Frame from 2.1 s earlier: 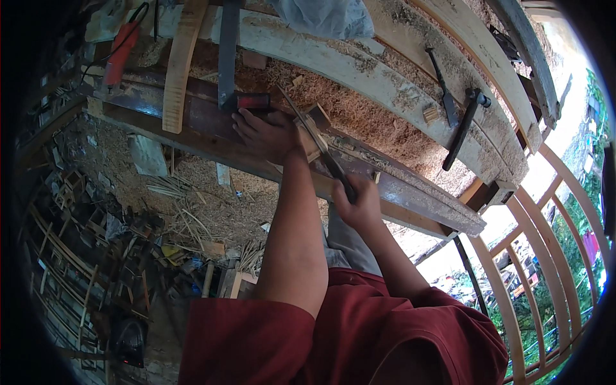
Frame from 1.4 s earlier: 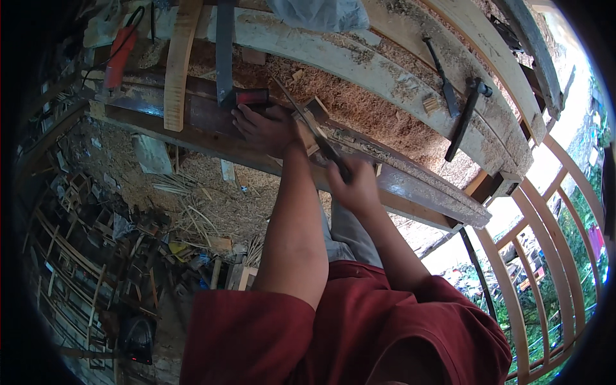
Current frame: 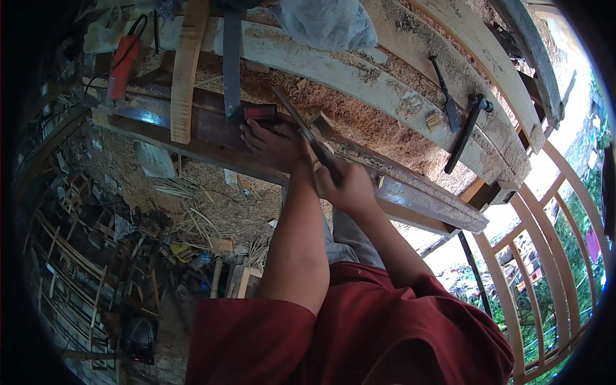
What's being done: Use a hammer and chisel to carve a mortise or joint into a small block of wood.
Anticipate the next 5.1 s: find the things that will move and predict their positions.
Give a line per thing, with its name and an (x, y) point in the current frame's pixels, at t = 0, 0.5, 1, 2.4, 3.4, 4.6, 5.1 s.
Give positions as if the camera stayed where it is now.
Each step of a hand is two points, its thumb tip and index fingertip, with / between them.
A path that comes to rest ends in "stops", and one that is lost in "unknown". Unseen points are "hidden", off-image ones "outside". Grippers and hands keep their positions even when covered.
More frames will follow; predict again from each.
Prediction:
black-handled hand saw: (310, 138) (325, 164) (315, 153) (327, 167) (315, 146) (332, 177) (309, 137)
right hand: (333, 178)/(340, 182) (339, 197)/(345, 200) (333, 183)/(340, 190) (344, 200)/(348, 203) (335, 192)/(342, 194) (341, 206)/(349, 209) (331, 179)/(333, 176)

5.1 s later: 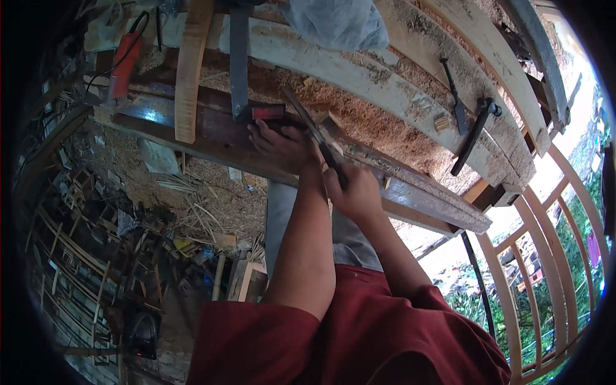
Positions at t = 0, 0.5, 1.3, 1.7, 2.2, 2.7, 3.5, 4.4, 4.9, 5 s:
black-handled hand saw: (318, 138) (334, 171) (324, 139) (342, 186) (346, 151) (343, 138) (421, 51) (417, 60) stops
small carved wood block: (327, 138) (323, 142) (328, 134) (319, 141) (337, 161) (336, 160) (337, 155) (326, 171) (290, 153) (286, 152)
left hand: (282, 127)/(258, 121) (279, 128)/(257, 122) (282, 128)/(259, 120) (275, 128)/(252, 122) (313, 132)/(303, 116) (314, 130)/(301, 116) (310, 125)/(298, 116) (317, 183)/(313, 167) (303, 184)/(295, 178) (298, 183)/(293, 179)
right hand: (339, 181)/(341, 178) (352, 203)/(354, 206) (340, 181)/(344, 180) (348, 212)/(349, 203) (352, 184)/(354, 194) (353, 159)/(355, 174) (402, 103)/(415, 90) (345, 180)/(343, 158) (338, 189)/(334, 173) (336, 190)/(333, 175)

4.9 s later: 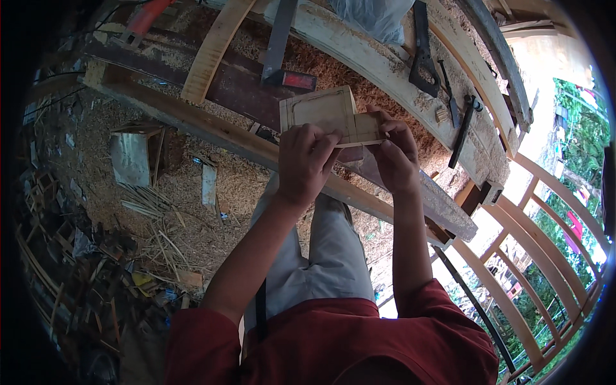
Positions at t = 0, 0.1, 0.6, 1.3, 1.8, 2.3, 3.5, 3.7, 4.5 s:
small carved wood block: (325, 117) (322, 115) (322, 117) (353, 144) (331, 148) (350, 149) (345, 136) stops
wide steel chisel: (449, 93) (449, 93) (449, 93) (449, 93) (449, 93) (452, 82) (486, 220) (463, 225) (463, 222)
left hand: (340, 148)/(339, 133) (335, 147)/(337, 134) (335, 148)/(340, 134) (346, 162)/(350, 127) (335, 177)/(334, 144) (366, 186)/(344, 141) (505, 295)/(489, 249) (468, 297)/(449, 248) (455, 268)/(436, 230)
right hand: (384, 145)/(382, 126) (382, 145)/(381, 128) (381, 144)/(381, 127) (369, 178)/(380, 140) (429, 116)/(437, 105) (453, 92)/(453, 85) (453, 124)/(460, 126) stops

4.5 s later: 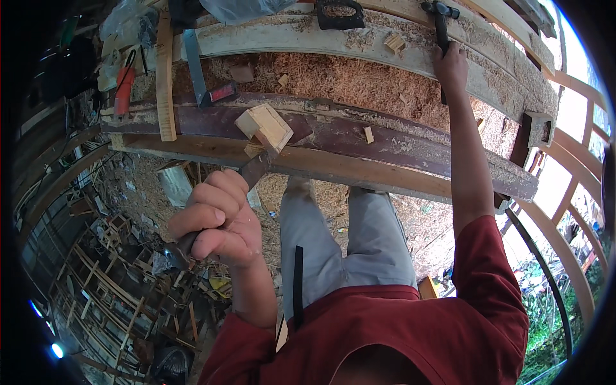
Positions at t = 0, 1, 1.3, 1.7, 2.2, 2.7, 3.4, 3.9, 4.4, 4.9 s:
wide steel chisel: (221, 199) (228, 172) (220, 166) (224, 168) (229, 169) (213, 166) (201, 177) (193, 185) (199, 188) (207, 179)
black ball-peen hammer: (443, 42) (371, 258) (275, 292) (234, 357) outside outside (237, 334) (352, 290) (385, 187) (300, 108)
left hand: (202, 262)/(216, 212) (240, 150)/(255, 158) (235, 147)/(251, 151) (245, 149)/(257, 147) (242, 145)/(252, 138) (223, 146)/(231, 139) (241, 137)/(243, 133) (195, 158)/(218, 163) (163, 181)/(187, 185) (160, 186)/(183, 185)
right hand: (436, 46)/(449, 46) (400, 271)/(395, 253) (341, 309)/(361, 266) (314, 354)/(352, 315) (316, 376)/(342, 329) (290, 377)/(320, 334) (292, 335)/(330, 295) (385, 279)/(382, 276) (377, 190)/(385, 202) (279, 136)/(295, 122)

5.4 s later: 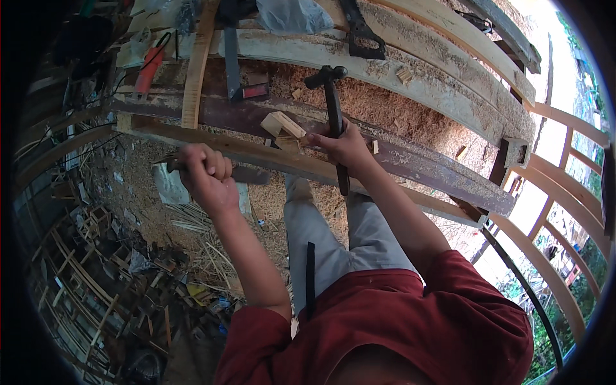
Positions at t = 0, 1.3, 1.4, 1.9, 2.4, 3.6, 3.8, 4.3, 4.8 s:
small carved wood block: (285, 130) (283, 135) (292, 133) (349, 111) (320, 128) (302, 140) (295, 145) (299, 133) (298, 133)
wide steel chisel: (217, 170) (252, 170) (253, 164) (290, 149) (285, 173) (262, 176) (253, 167) (244, 134) (233, 164)
black ball-peen hammer: (335, 116) (389, 121) (395, 119) (448, 104) (391, 127) (343, 133) (341, 132) (339, 125) (338, 124)
left hand: (192, 146)/(209, 156) (266, 156)/(265, 143) (271, 154)/(271, 141) (315, 142)/(308, 117) (300, 155)/(295, 135) (279, 165)/(276, 154) (271, 154)/(269, 149) (264, 124)/(259, 127) (177, 210)/(213, 173)
right hand: (309, 137)/(324, 133) (367, 131)/(379, 131) (373, 130)/(384, 130) (425, 98)/(435, 105) (370, 135)/(381, 135) (321, 155)/(338, 144) (316, 158)/(335, 144) (313, 148)/(334, 137) (315, 149)/(332, 136)

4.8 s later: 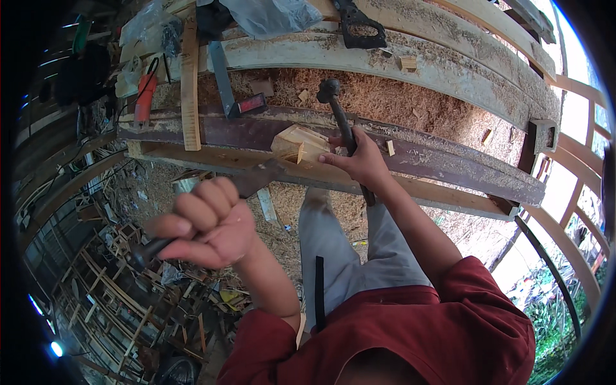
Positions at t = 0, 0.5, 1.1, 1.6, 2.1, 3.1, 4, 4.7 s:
small carved wood block: (301, 144) (301, 145) (301, 146) (304, 142) (263, 207) (263, 207) (263, 207) (285, 144)
wide steel chisel: (207, 212) (250, 188) (262, 190) (264, 193) (270, 190) hidden (257, 188) (210, 199)
black ball-peen hammer: (345, 128) (344, 130) (344, 131) (347, 126) (411, 212) (372, 291) (369, 149) (337, 145)
left hand: (159, 267)/(185, 228) (197, 263)/(231, 209) (225, 262)/(255, 213) (240, 264)/(268, 211) (285, 182)/(292, 174) (328, 135)/(327, 133) (260, 171)/(269, 182) (162, 232)/(185, 233)
right hand: (321, 160)/(341, 141) (320, 162)/(342, 142) (320, 162)/(342, 143) (325, 152)/(347, 140) (420, 263)/(411, 245) (395, 347)/(411, 305) (347, 180)/(365, 167) (318, 173)/(342, 166)

